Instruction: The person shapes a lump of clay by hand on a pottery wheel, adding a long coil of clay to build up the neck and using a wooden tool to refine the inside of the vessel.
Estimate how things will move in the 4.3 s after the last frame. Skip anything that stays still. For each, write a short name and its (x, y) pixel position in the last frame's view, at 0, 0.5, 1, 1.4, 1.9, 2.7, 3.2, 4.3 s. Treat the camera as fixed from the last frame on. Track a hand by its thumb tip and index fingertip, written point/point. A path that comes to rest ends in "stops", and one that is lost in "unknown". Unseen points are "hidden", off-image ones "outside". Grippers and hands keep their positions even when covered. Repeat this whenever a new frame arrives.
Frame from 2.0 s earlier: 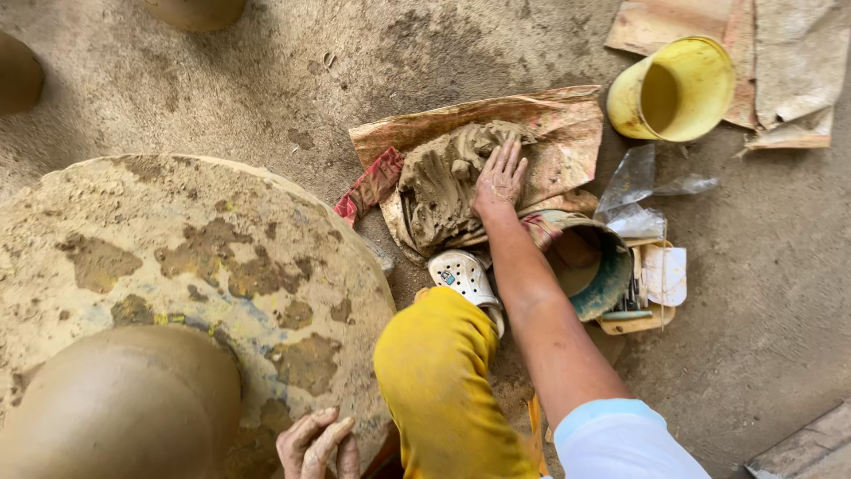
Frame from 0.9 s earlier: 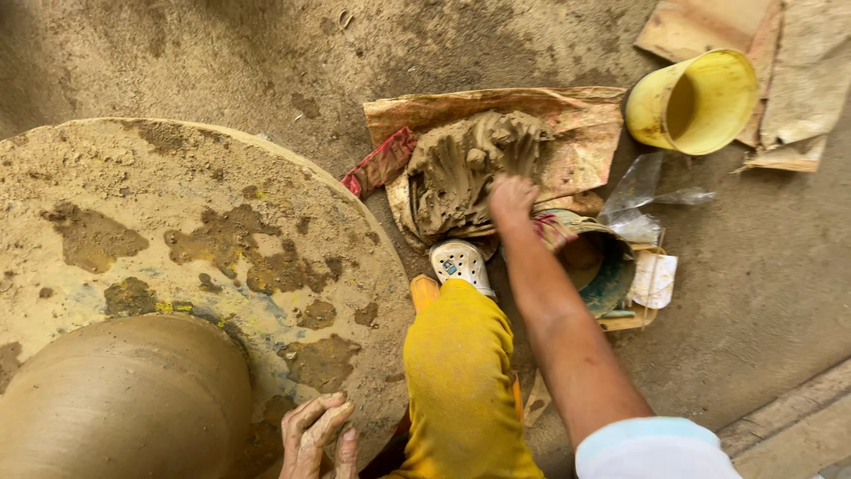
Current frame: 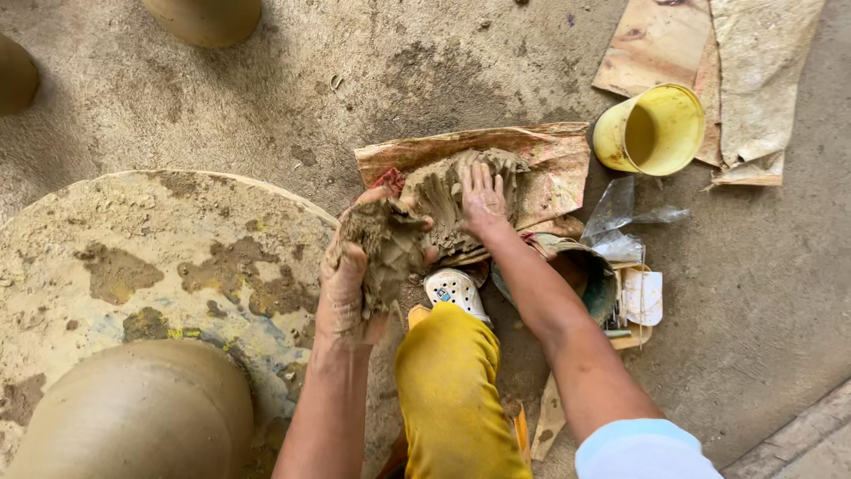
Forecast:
lump of wet clay: (386, 246) (382, 244) (375, 263) (392, 286) (403, 370) outside outside outside
left hand: (354, 252)/(380, 196) (300, 225)/(375, 194) (319, 237)/(372, 195) (337, 274)/(385, 229) (352, 436)/(372, 331) outside outside outside
right hand: (462, 227)/(465, 161) (466, 200)/(464, 181) (463, 216)/(470, 212) (498, 216)/(506, 188) (440, 371)/(457, 309) outside/(303, 467) outside outside

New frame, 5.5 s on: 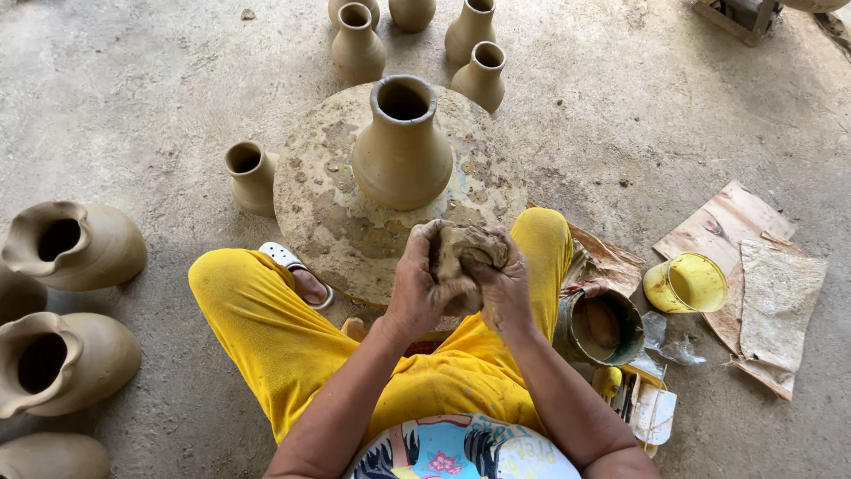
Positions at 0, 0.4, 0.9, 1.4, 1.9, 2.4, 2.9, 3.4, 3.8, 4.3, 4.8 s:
lump of wet clay: (467, 257) (436, 246) (468, 243) (453, 273) (474, 294) (484, 280) (482, 270) (475, 283) (478, 288) (482, 268) (476, 280)
left hand: (481, 287)/(446, 221) (406, 230)/(414, 221) (411, 250)/(420, 227) (424, 231)/(432, 245) (438, 287)/(452, 216) (468, 281)/(463, 254) (492, 261)/(474, 241) (424, 274)/(478, 236) (456, 259)/(472, 256) (474, 240)/(466, 239) (444, 279)/(487, 233)
right hand: (468, 262)/(473, 234) (471, 264)/(537, 197) (482, 247)/(496, 223) (453, 288)/(456, 255) (512, 279)/(502, 201) (496, 238)/(462, 238) (511, 251)/(503, 252) (521, 243)/(489, 206) (497, 225)/(457, 219) (516, 242)/(498, 240) (537, 239)/(508, 195)

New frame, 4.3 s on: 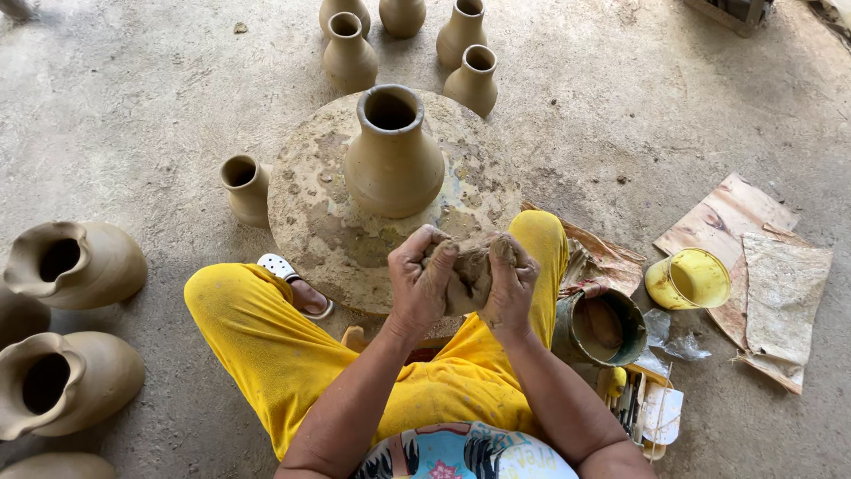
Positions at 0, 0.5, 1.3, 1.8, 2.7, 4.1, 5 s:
lump of wet clay: (469, 271) (462, 284) (455, 262) (452, 271) (429, 244) (482, 244) (492, 222)
left hand: (458, 244)/(453, 244) (426, 285)/(471, 237) (462, 245)/(451, 217) (461, 255)/(418, 158) (473, 274)/(434, 221) (502, 316)/(487, 256) (497, 307)/(491, 259)
right hand: (502, 244)/(485, 243) (521, 240)/(493, 198) (487, 250)/(476, 242) (426, 307)/(429, 269) (434, 302)/(450, 249) (459, 241)/(470, 204) (544, 248)/(513, 132)

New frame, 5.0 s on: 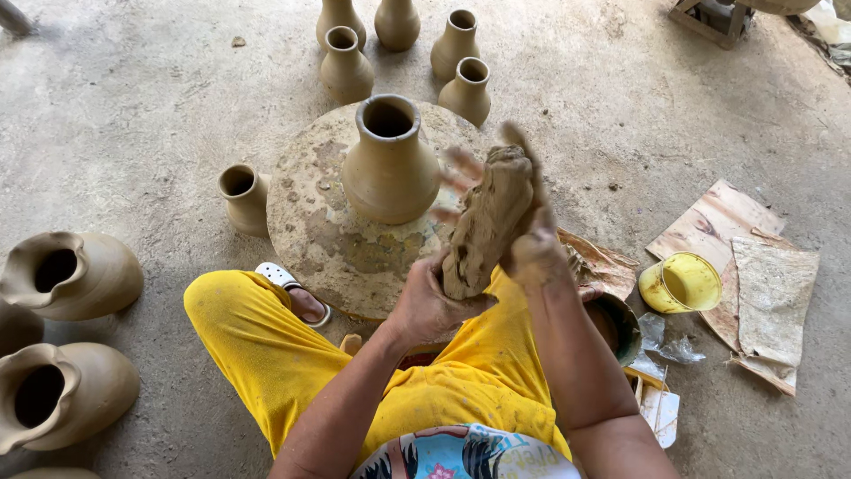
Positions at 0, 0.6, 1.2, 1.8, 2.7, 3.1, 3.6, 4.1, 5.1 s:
lump of wet clay: (487, 222) (487, 214) (461, 238) (465, 239) (451, 256) (472, 248) (482, 238) (510, 176) (475, 138)
left hand: (493, 307)/(486, 260) (472, 289)/(435, 209) (459, 298)/(446, 207) (488, 324)/(488, 247) (484, 277)/(435, 180) (507, 318)/(478, 195) (496, 323)/(454, 202) (462, 279)/(460, 207) (391, 180)/(399, 128)
right hand: (537, 245)/(506, 134) (460, 223)/(500, 128) (432, 227)/(437, 200) (448, 238)/(437, 192) (410, 279)/(420, 249) (421, 248)/(422, 183) (455, 202)/(453, 141) (536, 84)/(549, 55) (558, 90)/(575, 76)

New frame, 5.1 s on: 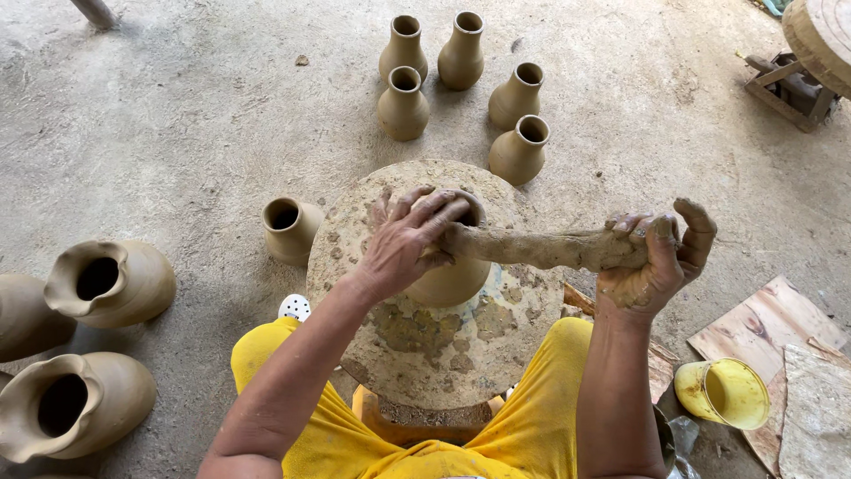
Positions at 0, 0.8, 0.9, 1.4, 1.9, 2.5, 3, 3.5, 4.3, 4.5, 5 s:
lump of wet clay: (552, 247) (548, 250) (549, 249) (541, 242) (543, 231) (542, 215) (547, 207) (550, 201) (526, 221) (540, 218) (533, 220)
left hand: (447, 264)/(467, 216) (449, 231)/(409, 181) (447, 227)/(405, 177) (421, 202)/(378, 140) (451, 262)/(497, 179) (453, 283)/(503, 179) (474, 272)/(492, 169) (491, 240)/(482, 190) (388, 223)/(349, 184) (458, 269)/(504, 164) (456, 278)/(510, 184)
right hand: (661, 221)/(684, 208) (663, 228)/(684, 214) (663, 226)/(685, 213) (653, 212)/(677, 195) (639, 187)/(662, 170) (627, 157)/(648, 137) (616, 143)/(635, 125) (616, 137)/(633, 122) (609, 155)/(624, 138) (606, 162)/(623, 145) (591, 161)/(606, 143)

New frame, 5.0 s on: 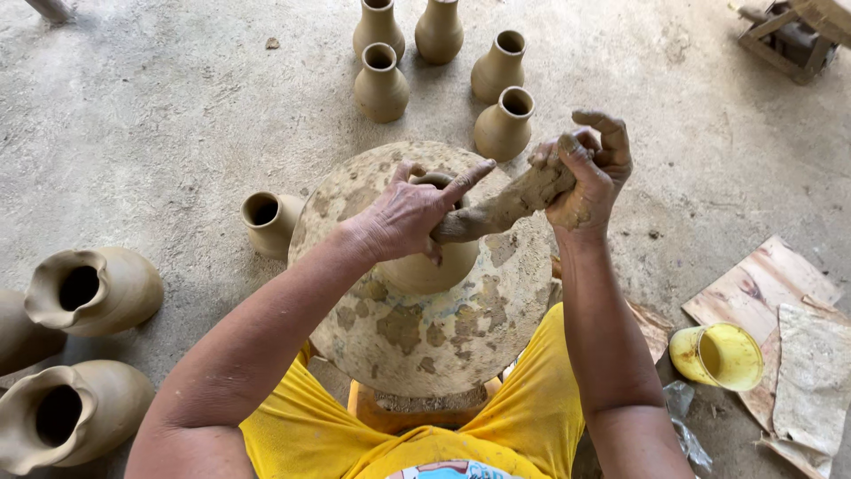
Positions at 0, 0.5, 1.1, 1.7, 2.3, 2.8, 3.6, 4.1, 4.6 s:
lump of wet clay: (509, 204) (499, 204) (496, 208) (492, 212) (484, 217) (479, 227) (476, 228) (473, 229) (472, 235)
left hand: (436, 267)/(484, 167) (438, 268)/(482, 166) (443, 264)/(490, 169) (436, 267)/(491, 173) (442, 275)/(480, 168) (445, 279)/(481, 163) (444, 235)/(483, 178) (448, 257)/(480, 175) (445, 250)/(455, 168)
right hand: (565, 138)/(582, 118) (553, 136)/(569, 120) (543, 146)/(558, 129) (537, 160)/(550, 143) (528, 168)/(537, 156) (521, 183)/(528, 173) (505, 189)/(506, 183) (499, 189)/(499, 183) (479, 245)/(501, 201)

